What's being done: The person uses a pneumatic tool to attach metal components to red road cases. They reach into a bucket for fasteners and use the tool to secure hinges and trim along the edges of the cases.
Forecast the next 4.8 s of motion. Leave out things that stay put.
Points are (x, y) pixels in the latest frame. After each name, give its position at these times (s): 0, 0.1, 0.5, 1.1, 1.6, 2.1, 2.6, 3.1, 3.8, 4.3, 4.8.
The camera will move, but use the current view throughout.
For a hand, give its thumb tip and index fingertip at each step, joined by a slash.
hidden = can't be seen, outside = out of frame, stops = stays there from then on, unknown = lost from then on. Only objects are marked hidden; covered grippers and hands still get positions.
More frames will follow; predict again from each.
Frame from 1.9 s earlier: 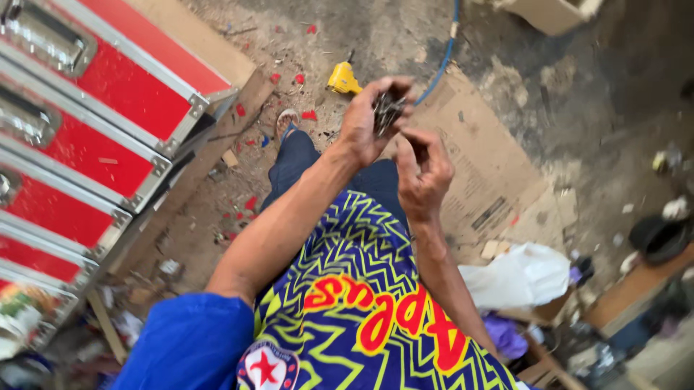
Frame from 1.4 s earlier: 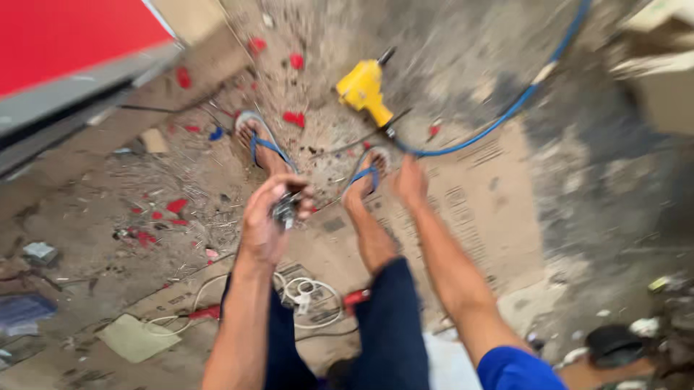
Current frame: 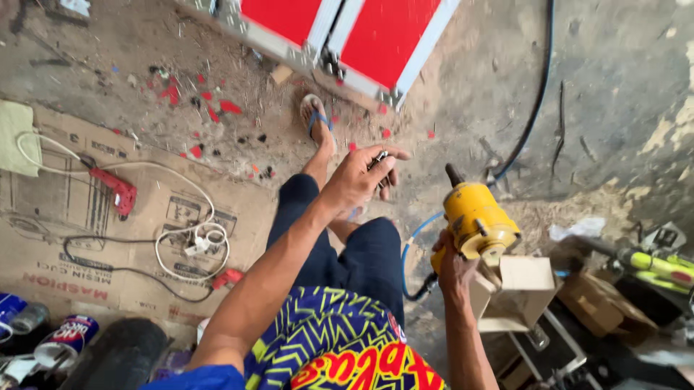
yellow pneumatic rivet gun: (475, 219) (482, 208) (527, 142) (587, 31) (564, 29) outside (604, 6) outside outside outside (625, 5)
handful of metal rivets: (381, 167) (376, 143) (389, 75) (422, 42) (420, 15) (415, 15) outside outside outside outside hidden
left hand: (395, 161)/(409, 161) (387, 131)/(403, 130) (397, 47)/(418, 62) (421, 9)/(438, 22) outside outside/(438, 21) outside outside outside outside outside
right hand: (445, 234)/(449, 224) (448, 218)/(450, 207) (483, 161)/(483, 148) (548, 62)/(543, 53) (524, 49)/(523, 49) (545, 24)/(538, 12) (551, 26)/(545, 18) (574, 16)/(558, 24) (596, 3)/(563, 23) (592, 6)/(556, 28) (561, 32)/(550, 38)

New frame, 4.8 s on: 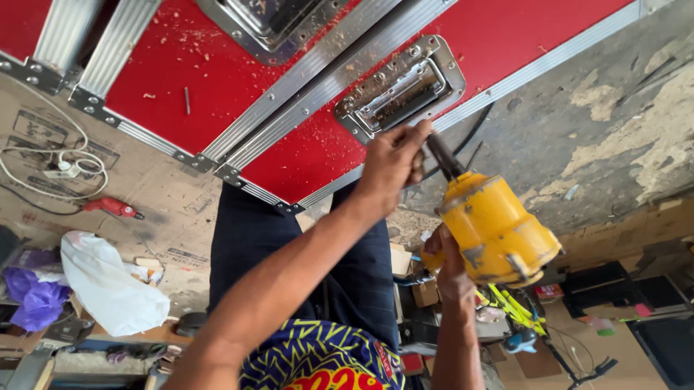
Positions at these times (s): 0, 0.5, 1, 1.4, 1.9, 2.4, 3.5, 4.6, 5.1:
yellow pneumatic rivet gun: (493, 227) (477, 193) (502, 186) (518, 180) (226, 279) (301, 254) (302, 260) (268, 269) (384, 277)
handful of metal rivets: hidden hidden hidden hidden (68, 96) (130, 121) (160, 191) (155, 202) (325, 198)
left hand: (426, 126)/(429, 144) (403, 137)/(409, 161) (366, 160)/(383, 163) (335, 143)/(353, 148) (54, 70)/(100, 45) (149, 120)/(178, 125) (182, 202)/(203, 191) (135, 164)/(160, 169) (322, 164)/(342, 178)
right hand: (444, 225)/(439, 216) (436, 204)/(444, 195) (443, 205)/(446, 192) (460, 205)/(455, 202) (230, 306)/(229, 273) (291, 286)/(287, 263) (265, 269)/(268, 250) (226, 282)/(230, 254) (338, 273)/(342, 250)

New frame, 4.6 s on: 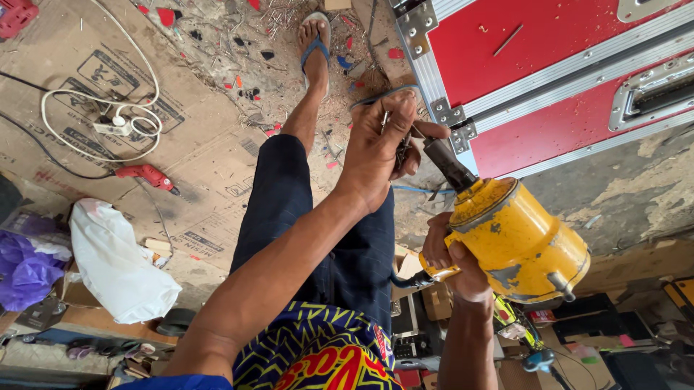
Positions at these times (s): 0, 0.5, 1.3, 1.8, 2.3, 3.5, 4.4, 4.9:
yellow pneumatic rivet gun: (514, 236) (588, 263) outside outside (596, 225) (531, 250) (562, 254) outside
handful of metal rivets: (402, 149) (529, 177) (506, 174) (493, 172) (336, 155) (367, 113) (427, 142) (466, 149)
left hand: (406, 103)/(417, 115) (545, 141)/(552, 160) (625, 128)/(631, 146) (508, 139)/(509, 165) (350, 126)/(363, 145) (388, 97)/(397, 112) (457, 136)/(453, 156) outside/(676, 107)
right hand: (458, 246)/(432, 221) (531, 256)/(518, 235) (633, 196)/(613, 190) (633, 194)/(623, 192) (541, 240)/(530, 227) (463, 256)/(449, 231) (494, 254)/(476, 229) outside/(673, 173)

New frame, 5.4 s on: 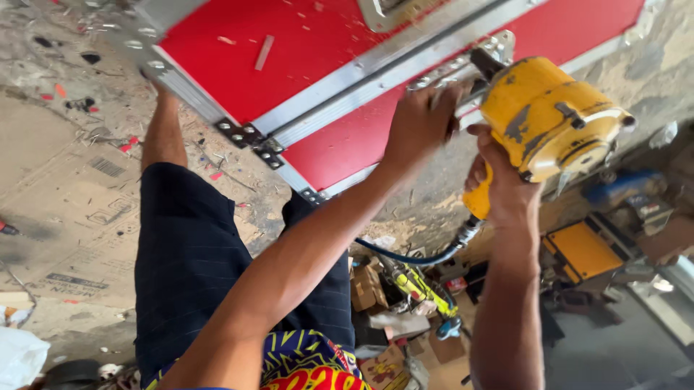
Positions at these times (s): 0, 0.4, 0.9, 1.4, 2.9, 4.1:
yellow pneumatic rivet gun: (548, 119) (567, 114) (560, 141) (305, 219) (425, 244) (445, 233)
handful of metal rivets: (307, 171) (339, 174) (212, 160) (32, 146) (268, 122) (317, 133)
left hand: (459, 88)/(471, 91) (362, 157)/(362, 158) (197, 138)/(243, 152) (43, 133)/(83, 125) (288, 99)/(310, 111) (319, 97)/(334, 118)
right hand: (484, 138)/(476, 135) (499, 138)/(491, 135) (503, 158)/(490, 152) (258, 244)/(265, 233) (359, 256)/(354, 239) (383, 243)/(370, 217)

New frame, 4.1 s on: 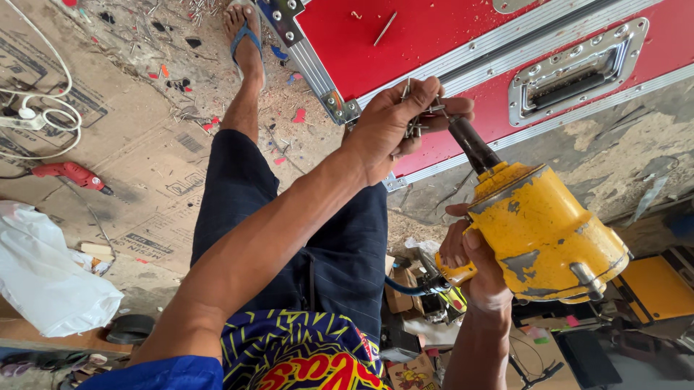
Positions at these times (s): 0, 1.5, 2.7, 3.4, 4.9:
yellow pneumatic rivet gun: (540, 230) (642, 129) (401, 210) (471, 242) (564, 227)
handful of metal rivets: (415, 117) (431, 142) (147, 89) (296, 128) (409, 77)
left hand: (425, 81)/(433, 104) (459, 133)/(466, 144) (176, 68)/(192, 71) (308, 129)/(341, 108) (438, 74)/(443, 85)
right hand: (471, 232)/(453, 207) (561, 149)/(563, 156) (346, 232)/(348, 202) (395, 259)/(384, 218) (487, 233)/(465, 201)

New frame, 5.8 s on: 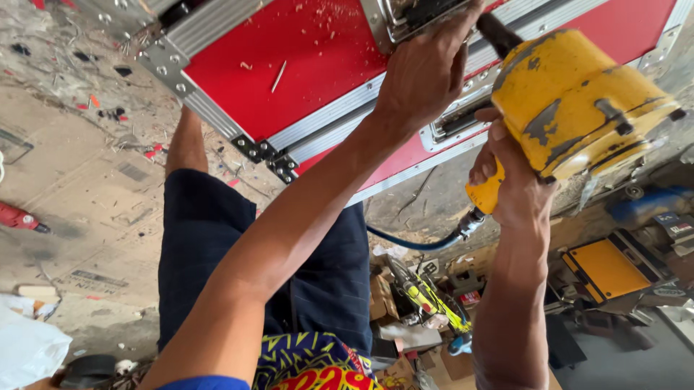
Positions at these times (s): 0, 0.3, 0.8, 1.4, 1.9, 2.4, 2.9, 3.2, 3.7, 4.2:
yellow pneumatic rivet gun: (575, 105) (573, 92) (601, 60) (464, 180) (324, 245) (377, 264) (404, 269) (417, 271) (485, 267) (533, 175)
handful of metal rivets: hidden hidden (264, 113) (107, 123) (141, 147) (211, 172) hidden hidden hidden hidden
left hand: (460, 47)/outside (457, 44)/outside (285, 92)/(294, 83) (104, 127)/(139, 96) (118, 109)/(168, 126) (211, 129)/(249, 150) (256, 154)/(285, 166) (286, 172)/(299, 189) (366, 172)/(349, 189) (423, 67)/(434, 82)
right hand: (496, 125)/(485, 117) (491, 116)/(491, 111) (516, 97)/(508, 99) (409, 215)/(397, 188) (272, 262)/(274, 235) (308, 280)/(316, 241) (336, 284)/(335, 247) (351, 285)/(345, 248) (425, 279)/(421, 267) (466, 188)/(457, 168)

